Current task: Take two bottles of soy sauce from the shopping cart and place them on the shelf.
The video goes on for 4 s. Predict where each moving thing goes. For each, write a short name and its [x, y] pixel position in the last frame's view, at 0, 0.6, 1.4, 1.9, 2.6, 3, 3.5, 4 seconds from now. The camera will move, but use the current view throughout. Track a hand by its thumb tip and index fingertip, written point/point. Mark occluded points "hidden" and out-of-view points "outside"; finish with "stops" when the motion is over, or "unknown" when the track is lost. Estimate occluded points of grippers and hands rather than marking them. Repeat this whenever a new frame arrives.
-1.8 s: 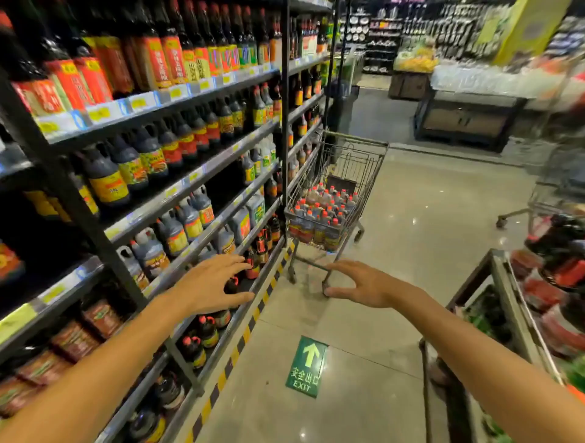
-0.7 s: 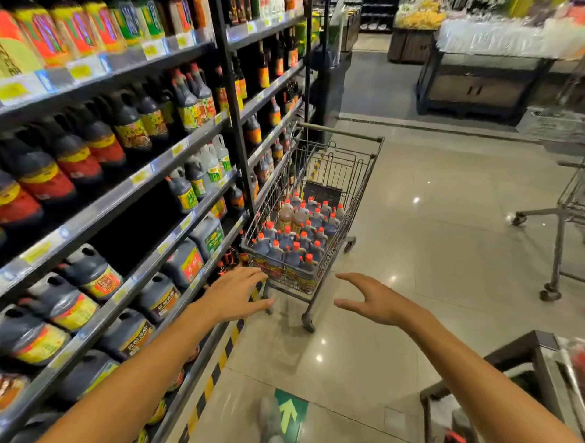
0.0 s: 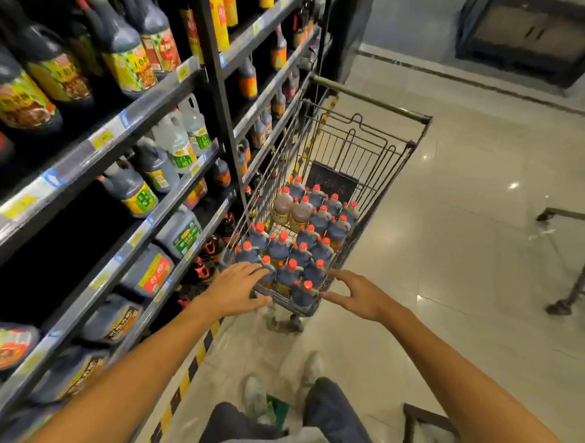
red-capped soy sauce jug with yellow label: [304, 295] [304, 295] [301, 289] [287, 253] [258, 254] [259, 258] stops
left hand: [274, 298]/[268, 268] [286, 282]/[277, 265] [281, 282]/[278, 262] [285, 271]/[280, 239] [264, 261]/[254, 242] [267, 264]/[257, 244] [265, 265]/[254, 245] [264, 266]/[252, 249]
right hand: [320, 292]/[325, 272] [304, 287]/[305, 282] [305, 280]/[309, 278] [292, 232]/[304, 231] [299, 268]/[302, 252] [288, 283]/[292, 268] [280, 287]/[290, 267] [279, 296]/[286, 271]

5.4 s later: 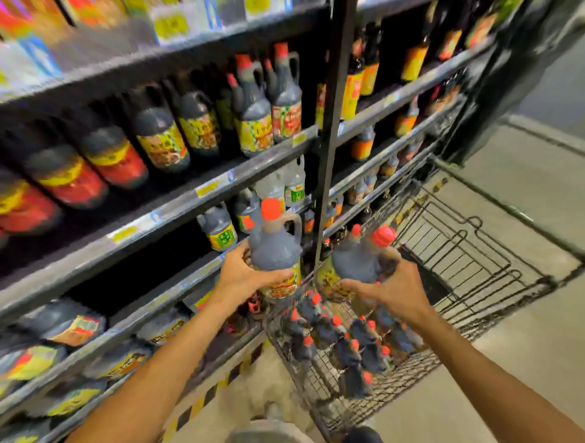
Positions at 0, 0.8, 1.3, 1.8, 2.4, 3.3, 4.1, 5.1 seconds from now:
red-capped soy sauce jug with yellow label: [275, 253] [159, 220] [144, 160] [169, 155] [166, 160] [162, 156] stops
red-capped soy sauce jug with yellow label: [354, 265] [268, 194] [239, 165] [246, 162] [245, 170] [246, 174] [231, 175] [220, 134]
left hand: [287, 276]/[270, 246] [195, 233]/[144, 204] [170, 178]/[126, 142] [190, 168]/[160, 159] [189, 170]/[168, 171] [238, 215]/[205, 162] [254, 201]/[217, 156] [245, 151]/[209, 138]
right hand: [348, 286]/[364, 269] [269, 216]/[270, 180] [235, 183]/[245, 155] [246, 182]/[254, 150] [246, 189]/[248, 151] [248, 196]/[250, 164] [260, 156]/[252, 140] [237, 108]/[230, 98]

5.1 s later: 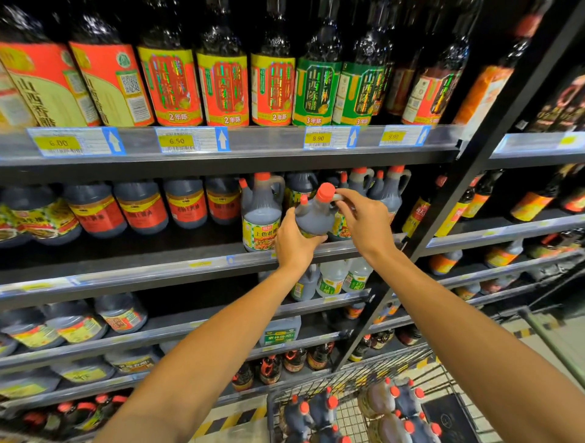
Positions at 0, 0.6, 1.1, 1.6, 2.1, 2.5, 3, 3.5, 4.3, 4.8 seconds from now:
red-capped soy sauce jug with yellow label: [261, 216] [261, 216] [261, 216] [261, 215] [268, 214] [274, 235] stops
red-capped soy sauce jug with yellow label: [315, 215] [309, 211] [307, 211] stops
red-capped soy sauce jug with red label: hidden hidden hidden hidden hidden outside outside outside outside [338, 422]
left hand: [330, 236]/[304, 213] [318, 241]/[285, 213] [284, 245]/[287, 223] [271, 242]/[243, 228] [275, 240]/[251, 225] [273, 278]/[257, 239] outside/[315, 404] [285, 441]/[304, 416] [279, 431]/[300, 414] outside/[345, 411]
right hand: [340, 201]/[338, 191] [312, 203]/[331, 202] [313, 206]/[329, 194] [293, 225]/[321, 226] [298, 232]/[320, 233] [346, 290]/[358, 263] outside outside outside [354, 405]/[362, 413]

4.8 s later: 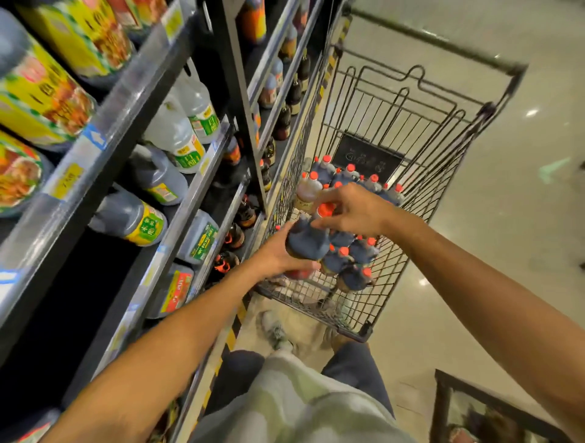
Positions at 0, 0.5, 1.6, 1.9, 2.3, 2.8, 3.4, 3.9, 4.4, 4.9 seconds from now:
red-capped soy sauce jug with red label: [307, 242] [258, 250] [221, 265] [222, 267] [219, 261] [208, 276] outside hidden hidden hidden
red-capped soy sauce jug with red label: [277, 267] [277, 267] [277, 267] [280, 269] [307, 250] [339, 253] outside outside outside outside
left hand: [317, 267]/[304, 230] [273, 262]/[254, 237] [239, 278]/[223, 256] [239, 278]/[222, 257] [242, 275]/[211, 253] [250, 303]/[192, 265] outside unknown
right hand: [311, 222]/[321, 218] [309, 239]/[313, 218] [273, 289]/[290, 260] [273, 282]/[285, 260] [297, 265]/[316, 246] [332, 271]/[360, 252] outside/[216, 405] outside outside outside

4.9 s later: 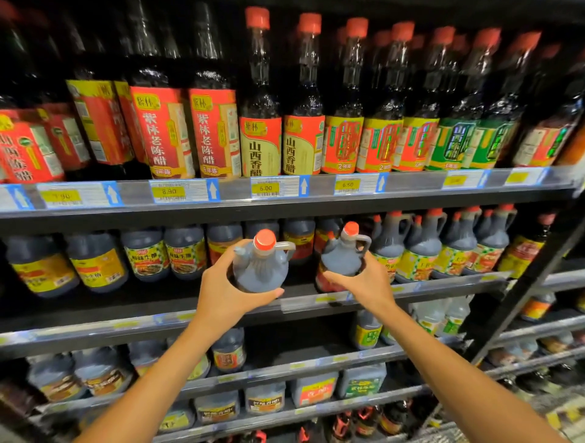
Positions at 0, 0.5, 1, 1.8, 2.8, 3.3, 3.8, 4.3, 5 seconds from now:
red-capped soy sauce jug with red label: [261, 266] [262, 264] [267, 264] [293, 259] [295, 259] [295, 261] [298, 262] [300, 259] [307, 261]
left hand: [280, 290]/[257, 250] [285, 283]/[262, 252] [290, 284]/[268, 251] [312, 279]/[294, 244] [316, 267]/[292, 259] [307, 288]/[283, 276] [308, 287]/[290, 273] [304, 289]/[282, 270] outside
right hand: [327, 274]/[345, 252] [326, 267]/[349, 258] [333, 277]/[348, 273] [323, 254]/[324, 222] [365, 264]/[364, 255] [337, 274]/[359, 265] [337, 275]/[361, 268] [340, 276]/[360, 271] outside

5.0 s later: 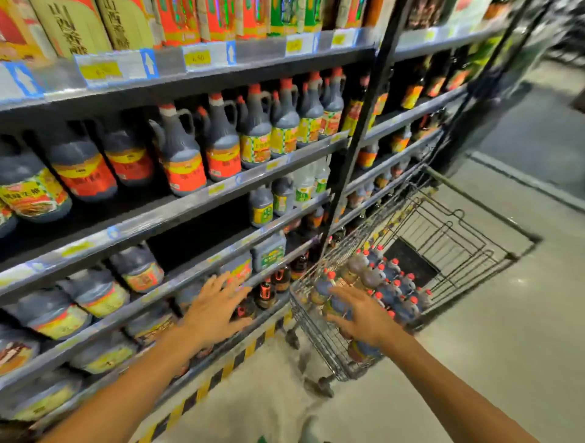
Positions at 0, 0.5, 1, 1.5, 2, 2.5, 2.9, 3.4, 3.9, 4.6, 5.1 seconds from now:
red-capped soy sauce jug with red label: hidden [356, 320] [356, 320] [356, 320] [355, 317] [369, 293] [366, 288] [346, 294] [337, 291] [332, 293] [344, 272]
red-capped soy sauce jug with red label: [364, 348] [364, 348] [364, 348] [364, 348] [364, 348] [364, 348] [364, 348] [364, 344] [349, 329] [347, 339] [361, 313]
left hand: [256, 318]/[251, 285] [375, 330]/[354, 301] [360, 302]/[353, 287] [335, 310]/[337, 303] [333, 321]/[335, 315] [361, 302]/[364, 285] [362, 301]/[365, 285] [349, 301]/[349, 285] [338, 298]/[338, 283] [334, 301]/[333, 285] [345, 284]/[344, 268]
right hand: [323, 314]/[327, 297] [449, 345]/[437, 328] [406, 312]/[411, 300] [360, 311]/[368, 313] [358, 313]/[362, 315] [379, 283]/[390, 286] [382, 272]/[384, 277] [369, 331]/[371, 334] [356, 316]/[359, 320] [336, 326]/[362, 326] [353, 301]/[371, 303]

